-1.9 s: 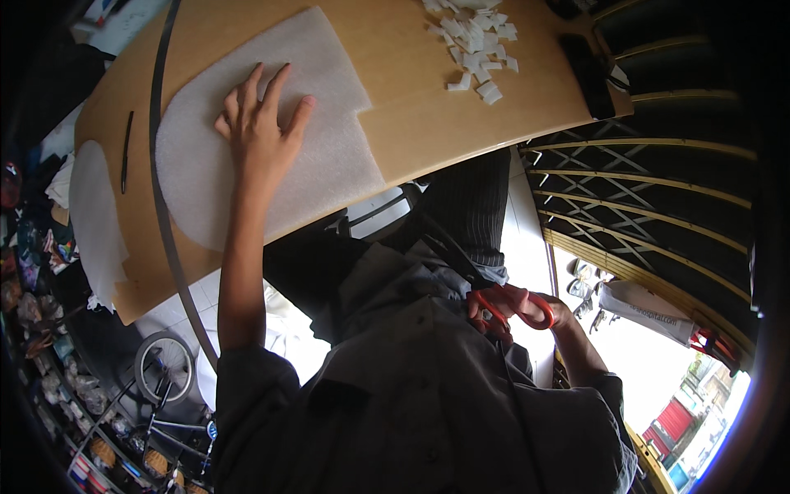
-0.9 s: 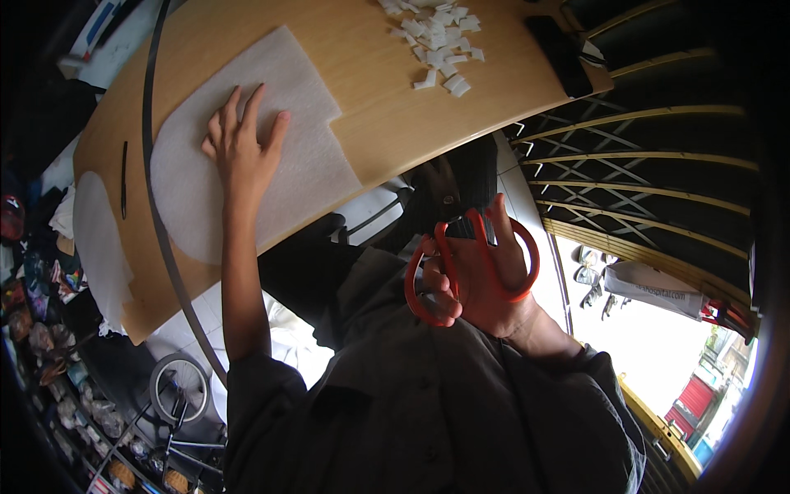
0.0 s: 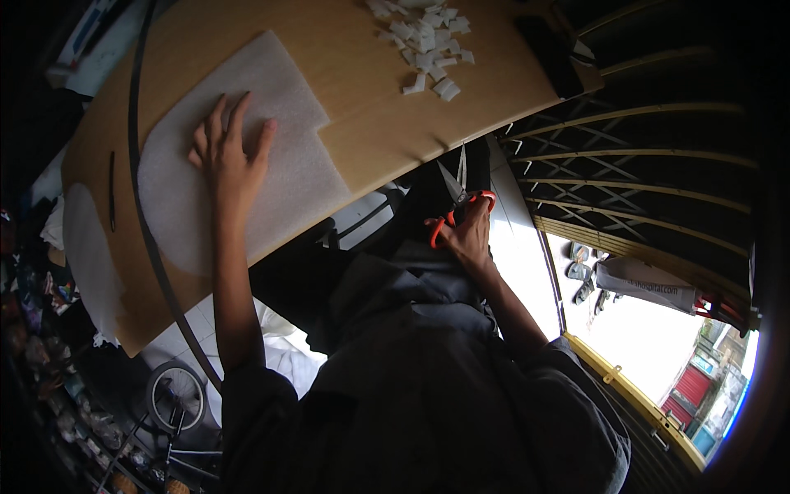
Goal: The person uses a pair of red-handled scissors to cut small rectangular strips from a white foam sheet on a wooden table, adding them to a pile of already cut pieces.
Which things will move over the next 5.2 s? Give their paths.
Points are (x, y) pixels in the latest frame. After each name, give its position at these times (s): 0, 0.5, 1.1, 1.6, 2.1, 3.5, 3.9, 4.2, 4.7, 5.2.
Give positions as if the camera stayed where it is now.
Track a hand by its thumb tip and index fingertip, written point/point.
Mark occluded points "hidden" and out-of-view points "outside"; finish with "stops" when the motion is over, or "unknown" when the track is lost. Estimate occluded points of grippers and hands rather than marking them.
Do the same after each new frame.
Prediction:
red-handled scissors: (460, 201) (459, 186) (471, 181) (523, 186) (515, 169) (459, 178) (461, 170) (461, 168) (439, 212) (428, 255)
right hand: (426, 221)/(470, 199) (435, 196)/(471, 184) (459, 186)/(477, 186) (497, 217)/(528, 181) (512, 202)/(538, 156) (420, 178)/(458, 177) (429, 166)/(453, 174) (439, 173)/(452, 179) (417, 252)/(418, 241) (439, 291)/(428, 290)

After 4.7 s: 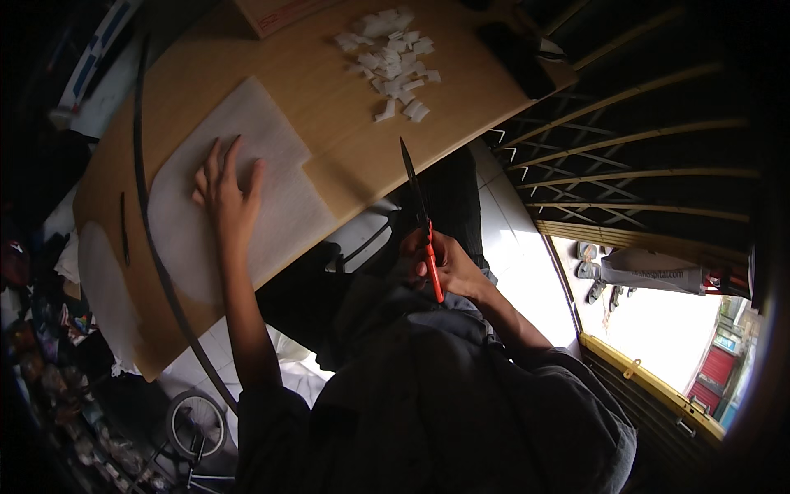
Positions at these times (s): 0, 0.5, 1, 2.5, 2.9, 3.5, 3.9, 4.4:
red-handled scissors: (426, 228) (416, 270) (423, 259) (366, 216) (354, 204) (354, 200) (353, 202) (345, 203)
left hand: (259, 165)/(239, 140) (273, 167)/(251, 141) (279, 165)/(255, 141) (304, 169)/(261, 140) (307, 171)/(265, 139) (306, 169)/(268, 141) stops
right hand: (408, 268)/(410, 258) (426, 302)/(422, 304) (440, 275)/(422, 298) (354, 219)/(389, 262) (339, 200)/(379, 252) (327, 222)/(376, 242) (351, 237)/(371, 240) (334, 214)/(370, 244)

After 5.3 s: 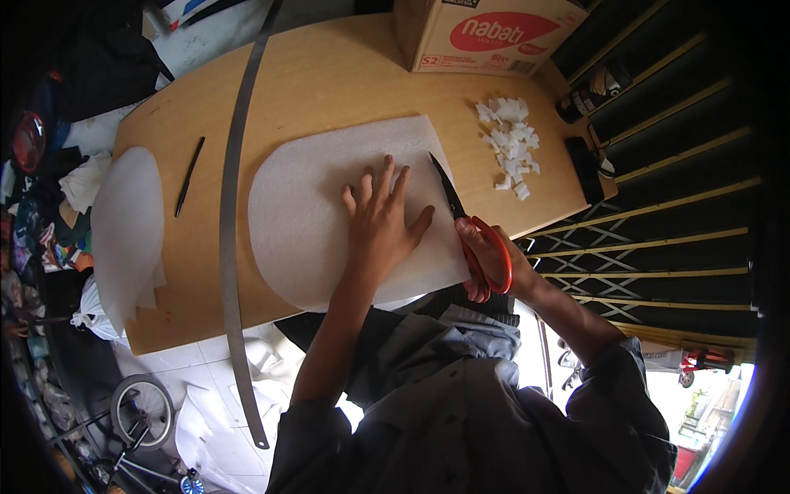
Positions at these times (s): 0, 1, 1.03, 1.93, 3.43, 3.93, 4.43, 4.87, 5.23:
red-handled scissors: (464, 222) (457, 202) (458, 201) (462, 207) (452, 157) (524, 244) (520, 272) (492, 279) (487, 286)
rounded white foam sheet: (358, 212) (358, 213) (358, 212) (361, 211) (361, 214) (323, 176) (329, 178) stops
long white foam strip: hidden hidden hidden hidden hidden (445, 153) (468, 158) (462, 176) (471, 202)
left hand: (427, 209)/(404, 168) (429, 210)/(405, 167) (429, 210)/(406, 167) (433, 211)/(408, 168) (426, 208)/(407, 170) (377, 174)/(379, 149) (446, 195)/(436, 183) (439, 228)/(440, 215) (422, 230)/(421, 225)
right hand: (463, 216)/(463, 266) (455, 189)/(459, 244) (454, 190)/(459, 245) (463, 184)/(460, 236) (443, 150)/(462, 196) (554, 257)/(513, 280) (545, 286)/(501, 297) (509, 296)/(482, 302) (502, 310)/(480, 310)

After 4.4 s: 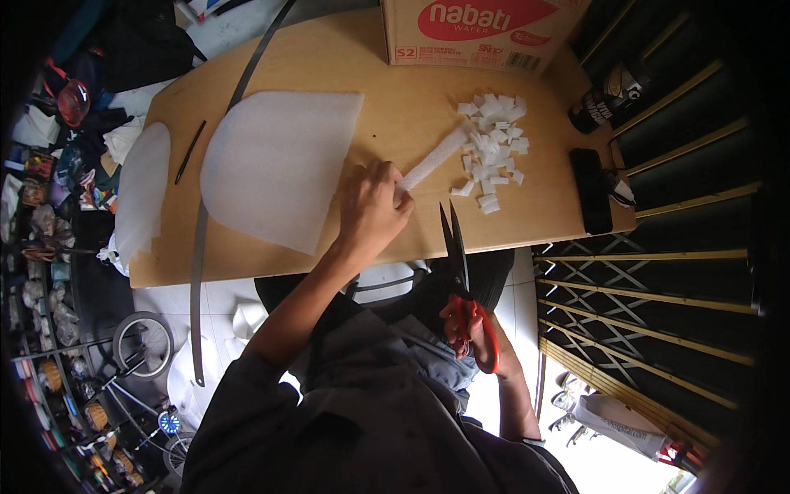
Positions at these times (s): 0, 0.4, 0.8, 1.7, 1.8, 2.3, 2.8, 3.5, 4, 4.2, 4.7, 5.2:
red-handled scissors: (465, 294) (431, 293) (430, 300) (432, 305) (432, 305) (428, 307) (452, 322) (444, 317) (436, 306) (436, 311) (470, 332) (454, 321)
long white foam strip: (434, 158) (406, 175) (415, 205) (433, 221) (436, 221) (438, 214) (439, 214) (446, 217) (452, 226) stops
small bunch of white foam pieces: hidden hidden hidden hidden hidden (373, 238) hidden hidden hidden (389, 239) hidden hidden
left hand: (406, 195)/(394, 181) (378, 227)/(375, 214) (361, 226)/(357, 221) (375, 237)/(375, 231) (375, 238)/(376, 232) (366, 234)/(362, 227) (392, 230)/(390, 222) (396, 246)/(396, 241) (399, 257)/(401, 252) (388, 251)/(387, 246) (411, 253)/(414, 245) (408, 251)/(410, 243)
right hand: (480, 318)/(445, 317) (434, 317)/(423, 316) (429, 330)/(424, 324) (421, 327)/(426, 321) (418, 327)/(429, 325) (429, 346)/(425, 331) (446, 358)/(443, 335) (449, 341)/(435, 345) (435, 323)/(434, 342) (437, 346)/(432, 344) (463, 365)/(456, 351) (456, 353)/(444, 346)

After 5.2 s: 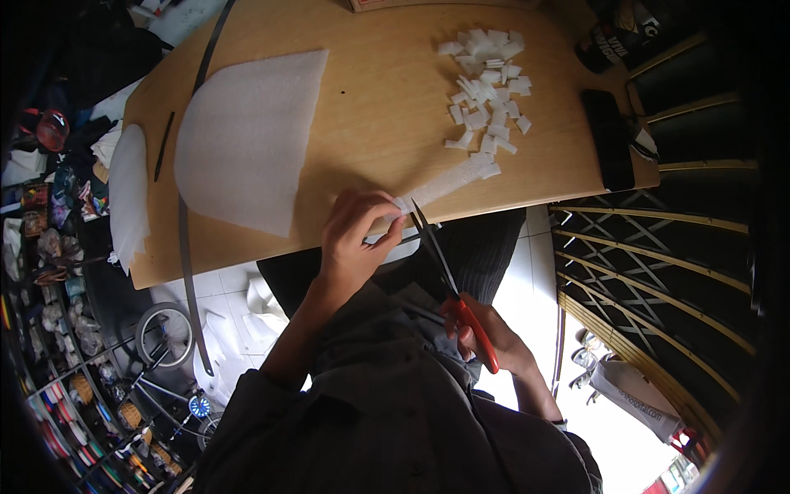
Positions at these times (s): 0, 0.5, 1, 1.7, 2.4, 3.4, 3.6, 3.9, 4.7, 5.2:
red-handled scissors: (456, 294) (444, 281) (455, 298) (473, 306) (447, 280) (472, 302) (465, 294) (456, 283) (484, 299) (456, 286)
long white foam strip: (444, 183) (449, 192) (451, 192) (452, 189) (441, 197) (444, 190) (445, 191) (449, 196) (444, 186) (413, 177)
left hand: (396, 218)/(395, 210) (398, 227)/(399, 221) (385, 220)/(380, 212) (412, 220)/(411, 205) (392, 224)/(391, 213) (415, 211)/(417, 199) (413, 215)/(411, 202) (415, 219)/(415, 206) (426, 205)/(428, 189) (400, 199)/(390, 187)
right hand: (456, 333)/(448, 319) (440, 309)/(447, 321) (454, 341)/(445, 318) (465, 342)/(462, 325) (440, 311)/(447, 324) (467, 343)/(462, 322) (455, 333)/(455, 317) (449, 308)/(447, 311) (483, 341)/(467, 324) (462, 328)/(444, 304)

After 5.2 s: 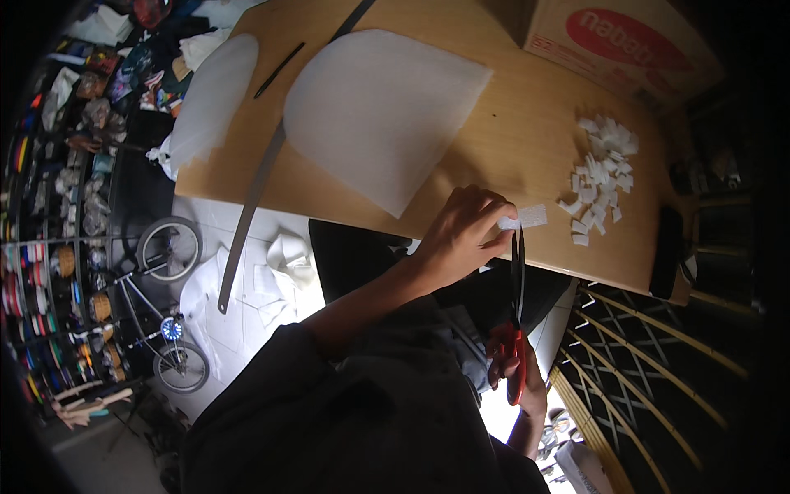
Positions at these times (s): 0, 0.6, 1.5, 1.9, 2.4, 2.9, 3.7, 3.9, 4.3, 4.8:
red-handled scissors: (516, 324) (436, 249) (481, 222) (453, 220) (437, 233) (434, 239) (472, 275) (480, 280) (545, 279) (571, 302)
long white foam strip: (525, 217) (321, 214) (401, 178) (408, 159) (409, 152) (376, 158) hidden hidden hidden hidden
small bunch of white foam pieces: hidden hidden hidden hidden hidden hidden (405, 166) (404, 163) (518, 159) (588, 161)
left hand: (504, 230)/(508, 218) (334, 225)/(318, 208) (415, 193)/(406, 175) (413, 179)/(406, 163) (395, 180)/(387, 163) (378, 173)/(365, 154) (403, 179)/(403, 157) (406, 174)/(405, 154) (518, 171)/(520, 146) (580, 164)/(593, 151)
right hand: (513, 361)/(492, 336) (463, 243)/(426, 254) (491, 244)/(476, 230) (457, 240)/(443, 234) (440, 247)/(430, 262) (432, 264)/(427, 275) (468, 313)/(459, 297) (477, 319)/(465, 300) (545, 310)/(512, 294) (567, 323)/(540, 311)

